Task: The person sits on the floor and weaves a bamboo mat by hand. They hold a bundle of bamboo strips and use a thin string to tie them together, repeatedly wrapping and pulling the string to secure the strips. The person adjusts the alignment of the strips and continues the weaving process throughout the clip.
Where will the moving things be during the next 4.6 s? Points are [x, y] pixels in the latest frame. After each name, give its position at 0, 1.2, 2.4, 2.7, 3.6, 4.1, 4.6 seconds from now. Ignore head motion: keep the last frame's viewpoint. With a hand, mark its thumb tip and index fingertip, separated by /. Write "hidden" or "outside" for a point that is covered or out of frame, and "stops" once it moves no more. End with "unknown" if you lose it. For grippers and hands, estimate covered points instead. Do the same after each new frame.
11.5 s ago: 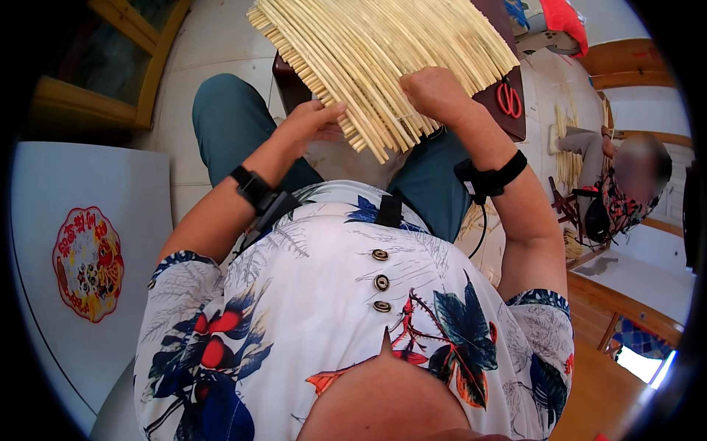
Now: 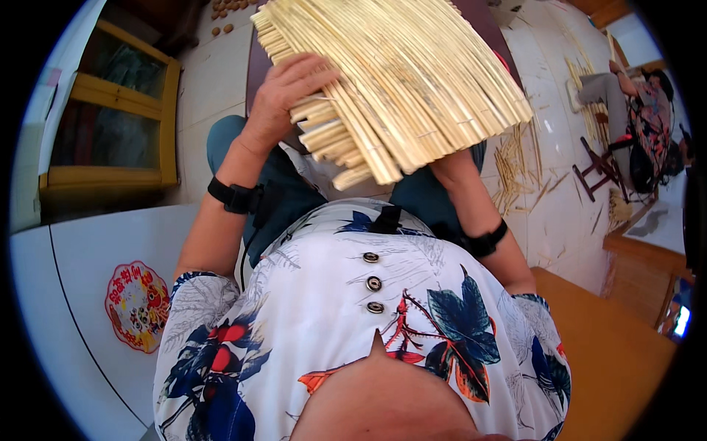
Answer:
bamboo strip mat: [392, 75] [386, 60] [383, 60] stops
thin white string: hidden [347, 98] [337, 96] [335, 96] [444, 17] [446, 16] [456, 25]
left hand: [321, 98]/[336, 72] [357, 121]/[341, 105] [358, 117]/[310, 116] [357, 115]/[309, 117] [354, 114]/[309, 115] [345, 143]/[375, 113] [347, 140]/[378, 111]
right hand: [427, 127]/[418, 115] [353, 96]/[353, 92] [341, 95]/[343, 91] [338, 95]/[340, 91] unknown

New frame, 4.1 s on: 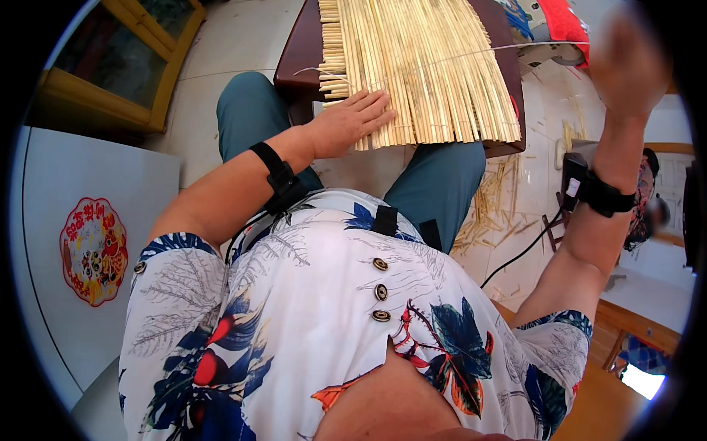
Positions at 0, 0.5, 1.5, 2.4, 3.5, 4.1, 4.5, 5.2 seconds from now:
thin white string: [492, 50] [492, 59] [499, 65] [433, 78] [437, 76] [436, 76] [437, 76] [407, 81]
left hand: [354, 132]/[393, 112] [357, 130]/[396, 111] [360, 132]/[389, 116] [370, 128]/[394, 114] [355, 130]/[372, 111] [348, 133]/[373, 117] [353, 132]/[376, 116] [360, 130]/[379, 116]

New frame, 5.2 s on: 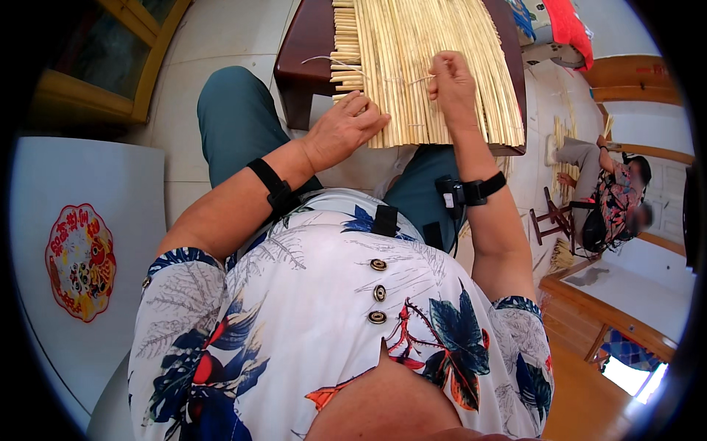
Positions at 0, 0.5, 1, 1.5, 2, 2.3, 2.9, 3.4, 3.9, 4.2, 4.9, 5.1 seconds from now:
thin white string: [418, 80] [396, 80] [390, 82] [388, 80] [376, 74] [376, 74] [380, 74] [376, 69] [378, 71] [377, 72] [365, 68] [444, 78]
left hand: [364, 130]/[386, 116] [366, 132]/[387, 118] [366, 133]/[387, 118] [368, 132]/[384, 119] [367, 132]/[387, 118] [371, 132]/[384, 122] [364, 133]/[378, 112] [362, 89]/[359, 90] [369, 94]/[363, 84] stops
right hand: [435, 58]/[432, 59] [407, 79]/[405, 73] [403, 80]/[404, 77] [405, 77]/[400, 75] [392, 74]/[394, 76] [393, 75]/[393, 76] [400, 74]/[397, 75] [395, 72]/[393, 71] [400, 72]/[396, 72] [399, 75]/[393, 74] [379, 85]/[380, 78] [378, 84]/[379, 77]

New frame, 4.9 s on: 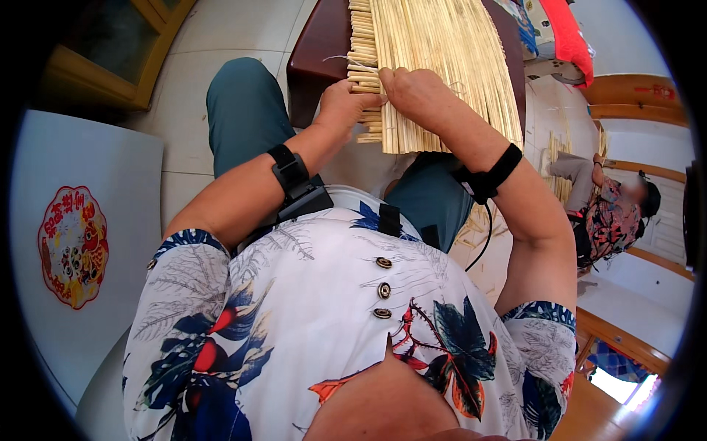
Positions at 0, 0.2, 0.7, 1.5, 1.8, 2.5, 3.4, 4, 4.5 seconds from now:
bamboo strip mat: [435, 62] [434, 62] [436, 63] outside [580, 44] [469, 124] [457, 117] [456, 99] [454, 102]
thin white string: [379, 73] [454, 87] [451, 89] outside [522, 31] [437, 157] [420, 163] [425, 155] [428, 147]
right hand: [391, 90]/[392, 84] [390, 89]/[392, 82] [386, 91]/[386, 83] [472, 73]/[487, 52] [563, 64]/[519, 44] [494, 149]/[476, 119] [487, 217]/[484, 215] [430, 149]/[435, 146] [435, 146]/[440, 145]

